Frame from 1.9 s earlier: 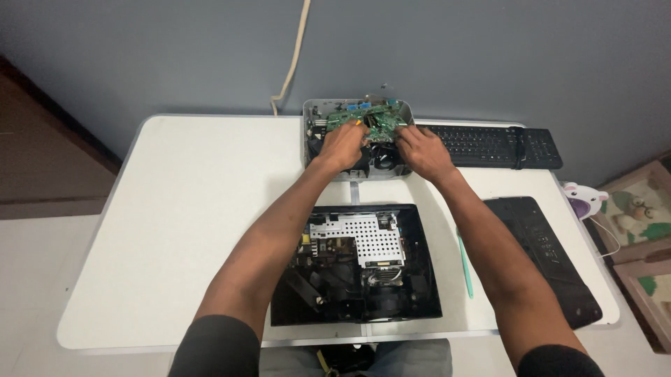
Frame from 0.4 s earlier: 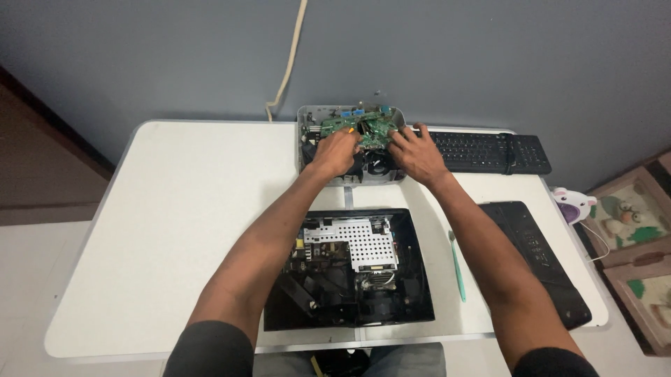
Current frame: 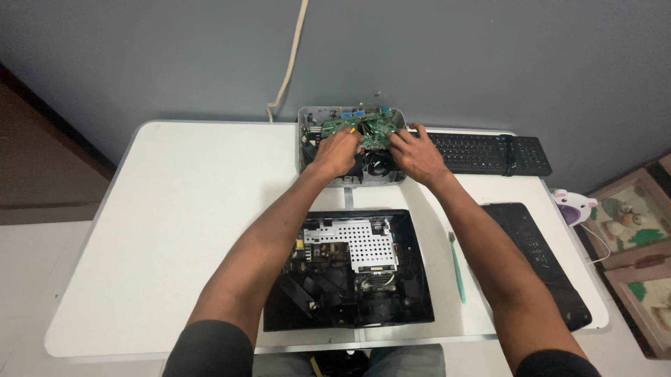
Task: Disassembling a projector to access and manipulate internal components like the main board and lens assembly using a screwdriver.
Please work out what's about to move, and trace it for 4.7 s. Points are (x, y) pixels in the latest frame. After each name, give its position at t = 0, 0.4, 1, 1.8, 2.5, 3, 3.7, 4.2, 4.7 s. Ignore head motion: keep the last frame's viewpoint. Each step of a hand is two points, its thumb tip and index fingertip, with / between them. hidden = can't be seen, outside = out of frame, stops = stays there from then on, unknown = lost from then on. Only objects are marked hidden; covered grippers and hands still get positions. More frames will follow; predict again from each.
orange-handled screwdriver: (351, 131) (352, 131) (353, 132) (343, 137) (329, 350) outside (379, 371) (388, 371) outside
green circuit board: (362, 127) (361, 127) (364, 126) (375, 136) (374, 153) hidden hidden hidden hidden
left hand: (355, 149)/(358, 144) (355, 149)/(358, 141) (358, 150)/(360, 143) (333, 145)/(348, 124) (357, 343)/(344, 312) (306, 329)/(303, 324) (335, 343)/(339, 341) (342, 351)/(350, 347) (339, 358)/(345, 355)
right hand: (390, 149)/(394, 151) (393, 148)/(394, 148) (392, 149)/(394, 149) (466, 238)/(472, 228) outside/(347, 345) outside outside/(392, 369) outside/(402, 367) outside/(399, 374)

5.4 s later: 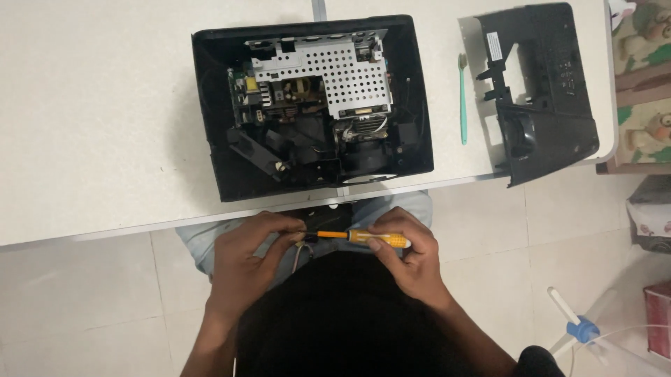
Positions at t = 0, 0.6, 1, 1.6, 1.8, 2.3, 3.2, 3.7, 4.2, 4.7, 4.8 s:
orange-handled screwdriver: (353, 237) (357, 236) (366, 232) (373, 229) (371, 227) (361, 215) (360, 217) (379, 211) (409, 223) (397, 232) (402, 230)
left hand: (299, 234)/(301, 224) (304, 232)/(300, 221) (315, 226)/(311, 218) (318, 218)/(322, 211) (318, 213)/(318, 209) (300, 205)/(304, 195) (261, 199)/(265, 202) (198, 184)/(196, 181) (253, 197)/(256, 194) (260, 158)/(259, 159) (261, 161)/(260, 158)
right hand: (372, 239)/(369, 231) (378, 234)/(376, 227) (385, 231)/(385, 222) (391, 229)/(391, 226) (386, 231)/(391, 227) (378, 217)/(378, 213) (379, 220)/(379, 215) (401, 221)/(397, 213) (371, 238)/(386, 242) (373, 230)/(383, 249) (380, 230)/(386, 249)

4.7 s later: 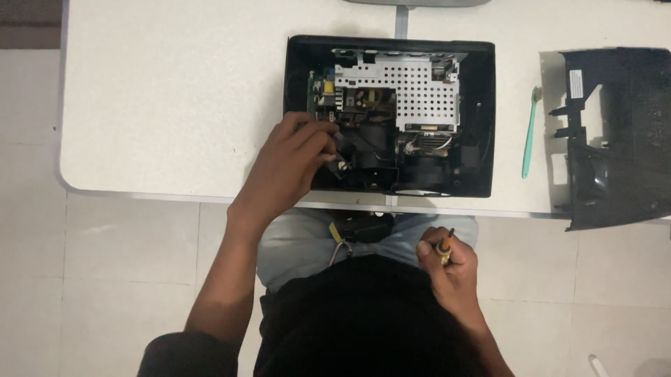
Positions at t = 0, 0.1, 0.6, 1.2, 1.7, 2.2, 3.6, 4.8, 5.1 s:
orange-handled screwdriver: (445, 248) (450, 248) (424, 253) (412, 259) (353, 148) (344, 143) (404, 138) (493, 139) (548, 120)
small black blower fan with wire: (372, 139) (372, 139) (372, 139) (372, 139) hidden hidden (395, 128) (461, 114) (459, 117)
black plastic air duct: hidden hidden hidden hidden hidden hidden (360, 129) (333, 103) (366, 129)
left hand: (329, 154)/(328, 155) (329, 157)/(328, 155) (329, 164)/(325, 166) (315, 176)/(315, 174) (258, 143)/(256, 149) (270, 147)/(270, 151) (332, 146)/(328, 143) (293, 100)/(302, 94) (356, 140)/(354, 142)
right hand: (421, 242)/(427, 262) (428, 243)/(430, 263) (394, 236)/(399, 249) (387, 245)/(392, 259) (365, 176)/(355, 141) (363, 164)/(332, 131) (386, 139)/(373, 128) (457, 130)/(460, 111) (493, 120)/(498, 108)

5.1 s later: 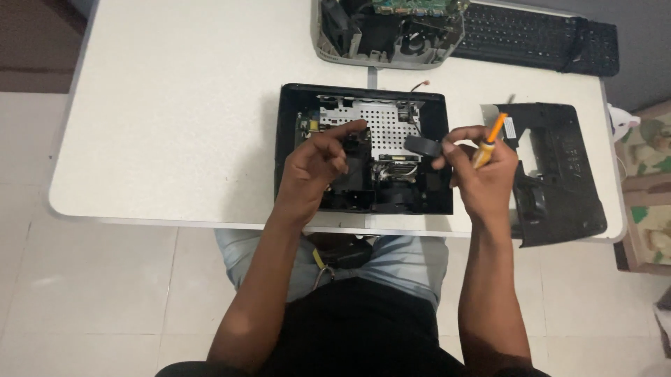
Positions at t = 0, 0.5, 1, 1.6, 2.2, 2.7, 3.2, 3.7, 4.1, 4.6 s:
orange-handled screwdriver: (488, 145) (427, 166) (432, 228) (459, 245) (429, 150) (515, 154) (500, 195) (496, 190) (494, 197) (487, 227)
small black blower fan with wire: (423, 147) (405, 146) (404, 150) (404, 150) (408, 152) (483, 146) (457, 200) (450, 198) (451, 198) (446, 204)
black plastic air duct: (350, 147) (371, 166) (396, 212) (424, 233) (361, 202) (387, 187) (409, 185) (416, 195) (409, 201) (401, 198)
left hand: (342, 155)/(340, 157) (370, 169)/(367, 165) (376, 225)/(377, 222) (343, 166)/(349, 150) (358, 201)/(363, 182) (384, 192)/(382, 161) (389, 179)/(404, 175) (408, 188)/(418, 180) (407, 192)/(416, 207) (399, 190)/(416, 197)
right hand: (447, 145)/(451, 137) (381, 179)/(395, 147) (403, 224)/(413, 209) (423, 241)/(439, 228) (395, 169)/(425, 139) (502, 155)/(489, 135) (505, 208)/(463, 210) (485, 190)/(459, 209) (477, 197)/(460, 204) (448, 223)/(450, 201)

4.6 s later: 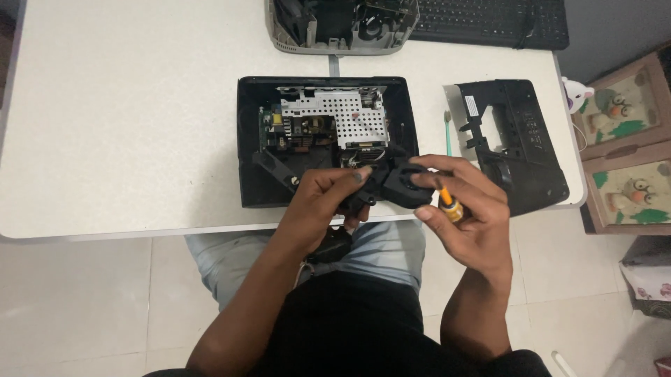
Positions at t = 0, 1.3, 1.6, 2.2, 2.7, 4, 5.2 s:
orange-handled screwdriver: (449, 203) (461, 199) (447, 205) (444, 187) (446, 197) (452, 213) (446, 194)
small black blower fan with wire: (408, 184) (419, 179) (400, 189) (395, 191) (396, 197) (405, 202) (394, 204)
black plastic air duct: (367, 183) (355, 163) (355, 164) (345, 172) (345, 174) (355, 187) (353, 186)
left hand: (364, 176)/(382, 182) (343, 161)/(365, 162) (345, 162)/(355, 158) (362, 174)/(353, 175) (364, 182)/(349, 177) (373, 209)/(364, 166) (365, 204)/(363, 168)
right hand: (411, 203)/(412, 181) (429, 200)/(432, 176) (410, 206)/(414, 183) (429, 181)/(410, 186) (423, 194)/(407, 192) (427, 212)/(415, 190) (418, 192)/(409, 186)

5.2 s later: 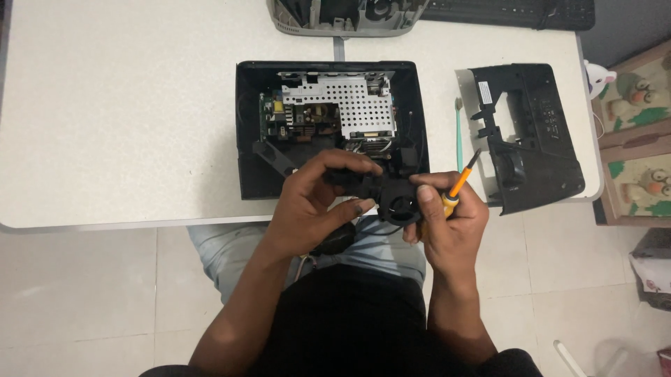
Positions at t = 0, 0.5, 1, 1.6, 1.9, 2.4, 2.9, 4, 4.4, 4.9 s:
orange-handled screwdriver: (455, 192) (465, 200) (460, 195) (452, 197) (453, 192) (451, 195) (444, 199) (399, 248) (388, 258) (380, 258)
small black blower fan with wire: (399, 201) (402, 193) (402, 197) (401, 201) (399, 199) (397, 193) (388, 187) (360, 195) (356, 197) (354, 199)
black plastic air duct: (355, 183) (346, 174) (351, 178) (351, 182) (347, 179) (345, 170) (343, 151) (354, 135) (363, 138) (359, 144)
left hand: (368, 202)/(367, 163) (360, 188)/(353, 152) (371, 188)/(360, 170) (364, 180)/(360, 177) (362, 178)/(358, 160) (360, 182)/(353, 145) (362, 180)/(353, 141) (334, 168)/(364, 150) (337, 170)/(376, 163) (332, 166)/(369, 174)
right hand: (425, 188)/(415, 182) (431, 194)/(427, 180) (428, 182)/(424, 177) (419, 177)/(416, 183) (424, 173)/(418, 180) (419, 198)/(415, 171) (401, 208)/(416, 171) (356, 211)/(368, 203) (356, 210)/(354, 214) (354, 209)/(348, 222)

